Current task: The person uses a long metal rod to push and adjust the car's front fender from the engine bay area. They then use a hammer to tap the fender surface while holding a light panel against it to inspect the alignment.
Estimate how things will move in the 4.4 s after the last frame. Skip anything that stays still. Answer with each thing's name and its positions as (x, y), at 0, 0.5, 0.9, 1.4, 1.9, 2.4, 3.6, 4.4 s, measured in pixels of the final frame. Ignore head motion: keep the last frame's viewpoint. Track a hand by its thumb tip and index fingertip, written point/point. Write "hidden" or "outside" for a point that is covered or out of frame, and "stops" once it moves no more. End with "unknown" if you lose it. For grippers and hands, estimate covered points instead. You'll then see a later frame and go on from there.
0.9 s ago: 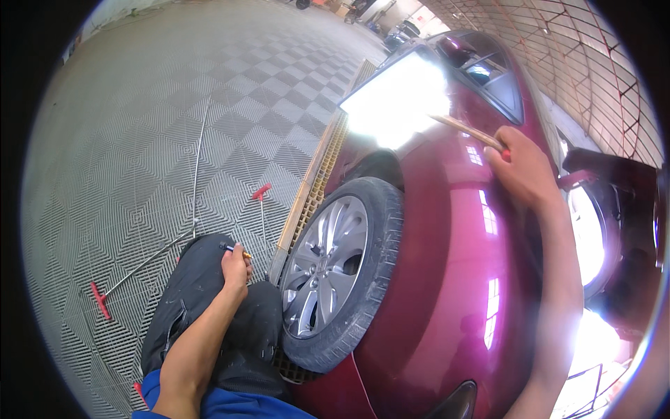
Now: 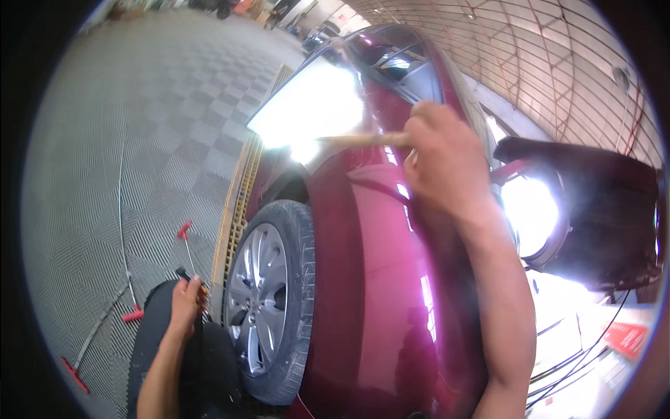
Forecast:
long wooden-handled hammer with red end: (356, 139) (372, 101) (353, 84) (358, 104) (364, 119) (338, 72) (366, 129) (340, 101)
right hand: (415, 146)/(417, 133) (421, 116)/(419, 105) (412, 119)/(412, 108) (402, 128)/(404, 122) (404, 124)/(405, 119) (402, 131)/(405, 122) (405, 130)/(405, 128) (408, 128)/(409, 122)

